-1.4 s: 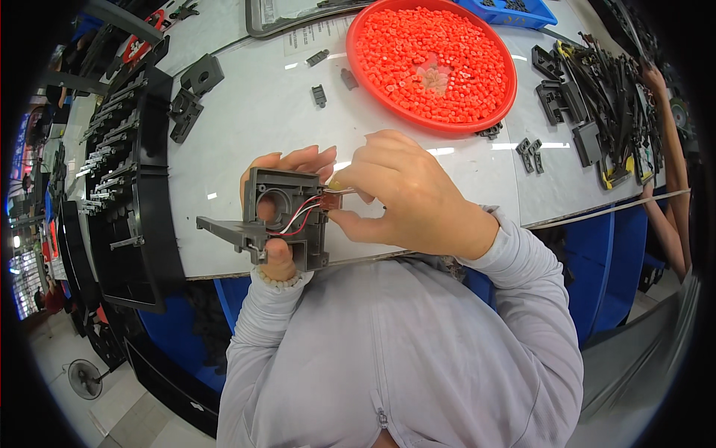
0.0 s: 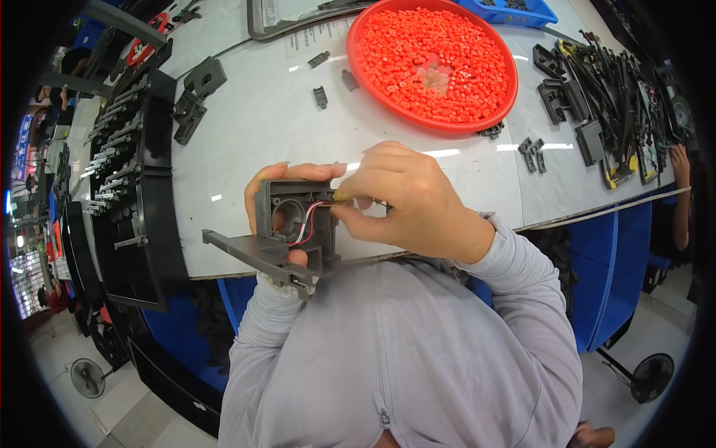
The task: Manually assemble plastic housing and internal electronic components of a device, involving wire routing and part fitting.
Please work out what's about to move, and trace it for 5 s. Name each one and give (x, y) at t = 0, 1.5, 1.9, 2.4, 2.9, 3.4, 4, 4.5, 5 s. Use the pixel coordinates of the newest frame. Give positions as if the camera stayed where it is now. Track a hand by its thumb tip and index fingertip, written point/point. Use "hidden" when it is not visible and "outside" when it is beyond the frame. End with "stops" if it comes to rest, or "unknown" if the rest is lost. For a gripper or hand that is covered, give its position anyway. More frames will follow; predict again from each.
gray housing assembly with long bracket and wired speaker: (294, 224) (287, 226) (286, 228) (286, 228) (290, 221) (298, 212) (299, 212) (283, 214) (284, 203)
right hand: (344, 212)/(351, 202) (349, 221)/(347, 202) (349, 216)/(348, 197) (346, 221)/(348, 199) (346, 216)/(349, 196) (344, 206)/(349, 186) (347, 216)/(348, 187) (380, 203)/(370, 158) (386, 226)/(373, 208)

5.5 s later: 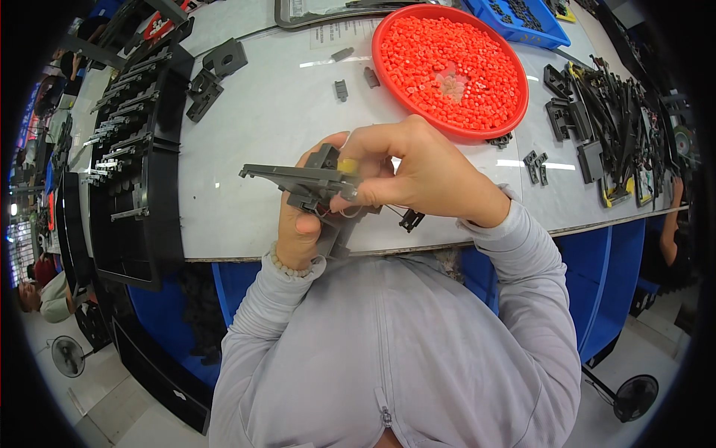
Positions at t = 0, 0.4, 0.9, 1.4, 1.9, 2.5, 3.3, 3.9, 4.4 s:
gray housing assembly with long bracket and wired speaker: (324, 193) (326, 194) (325, 187) (300, 173) (305, 177) (318, 181) (318, 184) (301, 180) (314, 175)
left hand: (305, 232)/(337, 143) (298, 211)/(342, 138) (322, 173)/(340, 143) (292, 148)/(302, 119) (296, 155)/(299, 120) (320, 164)/(312, 126) (310, 165)/(312, 134) (300, 162)/(287, 132) (301, 156)/(301, 129)
right hand: (340, 206)/(361, 183) (337, 192)/(342, 171) (342, 179)/(338, 166) (404, 192)/(412, 180) (378, 190)/(378, 195) (355, 192)/(360, 211) (346, 200)/(335, 175) (336, 236)/(318, 190) (342, 242)/(324, 184)

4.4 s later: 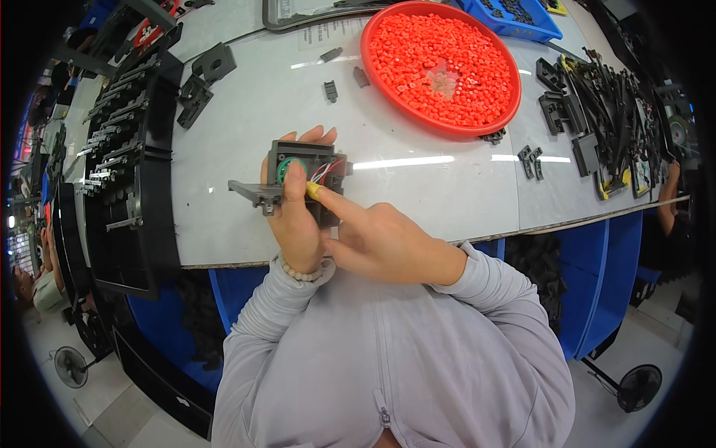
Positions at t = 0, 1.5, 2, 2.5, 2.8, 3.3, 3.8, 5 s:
gray housing assembly with long bracket and wired speaker: (304, 179) (300, 182) (297, 191) (298, 190) (298, 190) (299, 189) (293, 198) (285, 198)
gray L-shaped housing cover: (553, 112) (552, 106) (400, 187) (386, 183) (377, 193) (378, 173) (292, 208) (286, 197)
left hand: (290, 160)/(289, 133) (290, 162)/(295, 136) (284, 174)/(293, 143) (286, 176)/(293, 144) (283, 174)/(293, 143) (241, 189)/(295, 139) (232, 231)/(313, 139) (225, 215)/(285, 146)
right hand: (335, 245)/(314, 187) (571, 123)/(560, 112) (442, 183)/(440, 171) (416, 179)/(410, 150) (413, 204)/(380, 178) (396, 190)/(389, 128) (339, 222)/(318, 157) (329, 245)/(329, 155)

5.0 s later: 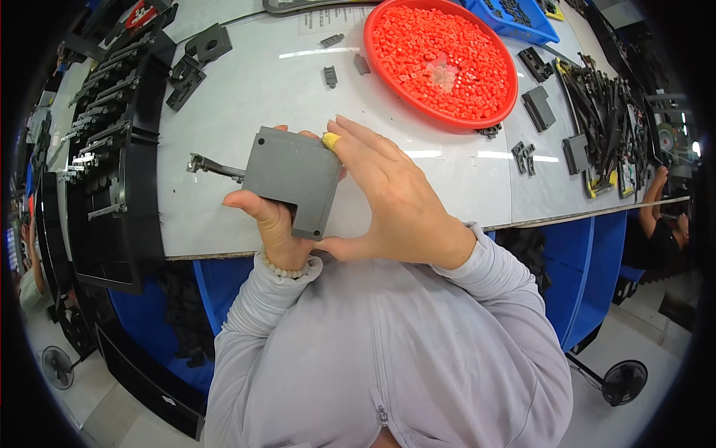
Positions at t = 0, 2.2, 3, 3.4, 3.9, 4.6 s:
gray housing assembly with long bracket and wired speaker: (285, 183) (106, 199) (100, 222) (106, 212) stops
gray L-shaped housing cover: (293, 179) (117, 195) (113, 219) (121, 210) (118, 211) hidden
left hand: (220, 199)/(285, 129) (115, 212)/(106, 203) (119, 225)/(109, 209) (133, 218)/(120, 189) (122, 243)/(114, 208) (215, 101)/(191, 76)
right hand: (329, 234)/(335, 139) (359, 173)/(349, 128) (366, 161)/(361, 122) (366, 161)/(360, 122) (406, 140)/(394, 102) outside

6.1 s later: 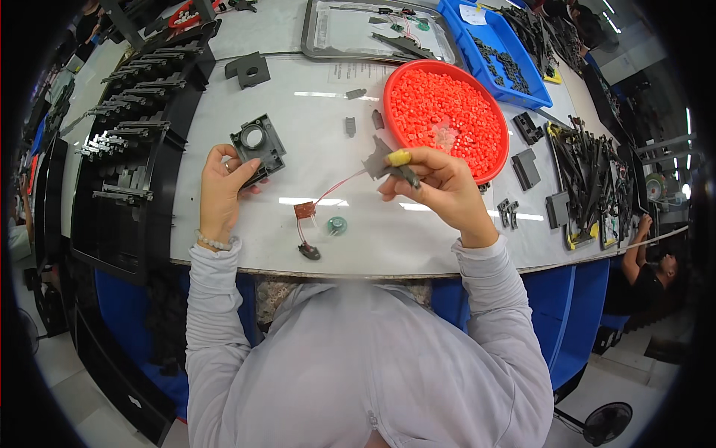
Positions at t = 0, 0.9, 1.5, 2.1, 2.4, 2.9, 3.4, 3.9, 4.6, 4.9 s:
gray housing shell with round opening: (257, 149) (304, 202) (321, 222) (337, 227) (331, 222) (336, 224) (348, 228) (312, 213) (247, 160) (249, 154)
long gray bracket with wired electronics: (388, 162) (381, 165) (338, 189) (344, 205) (364, 196) (348, 210) (350, 214) (321, 178) (213, 134) (217, 132)
long gray bracket with wired electronics: (405, 46) (405, 46) (405, 46) (405, 46) (405, 46) (405, 46) (405, 46) (405, 46) (404, 34) outside
left hand: (255, 160)/(246, 158) (293, 196)/(312, 156) (336, 231)/(332, 167) (363, 250)/(360, 199) (357, 252)/(347, 191) (362, 258)/(354, 178) (374, 260)/(363, 189) (341, 217)/(335, 170) (238, 154)/(208, 169) (257, 79)/(254, 49)
right hand: (400, 184)/(390, 155) (401, 194)/(386, 186) (389, 216)/(378, 199) (386, 220)/(363, 198) (413, 214)/(400, 184) (403, 225)/(386, 203) (395, 228)/(380, 209) (375, 181)/(351, 159) (416, 44)/(421, 44) outside/(444, 2)

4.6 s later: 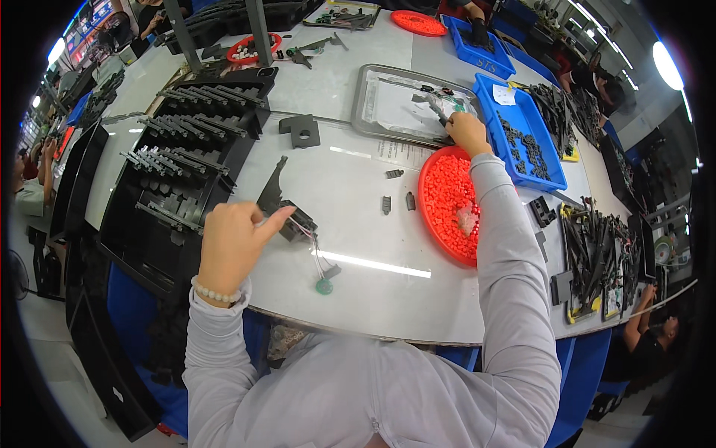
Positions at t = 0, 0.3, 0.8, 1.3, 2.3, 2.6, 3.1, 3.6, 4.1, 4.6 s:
gray housing shell with round opening: (300, 131) (304, 131) (324, 103) (354, 249) (380, 266) (384, 264) (348, 226) (313, 194) (319, 193) (326, 194)
long gray bracket with wired electronics: (439, 112) (476, 72) (494, 89) (417, 230) (396, 268) (388, 261) (363, 204) (312, 156) (320, 159) (323, 163)
left hand: (285, 215)/(255, 222) (305, 141)/(304, 111) (337, 97)/(338, 88) (370, 263)/(382, 219) (407, 304)/(404, 260) (418, 291)/(404, 258) (378, 230)/(364, 215) (329, 183)/(306, 185) (327, 176)/(296, 169) (216, 340)/(219, 338)
right hand: (448, 124)/(452, 123) (478, 82)/(477, 84) (513, 101)/(499, 98) (435, 242)/(434, 221) (412, 282)/(413, 264) (410, 275)/(410, 259) (445, 248)/(445, 221) (515, 271)/(517, 262) (474, 144)/(474, 135) (478, 125)/(473, 118)

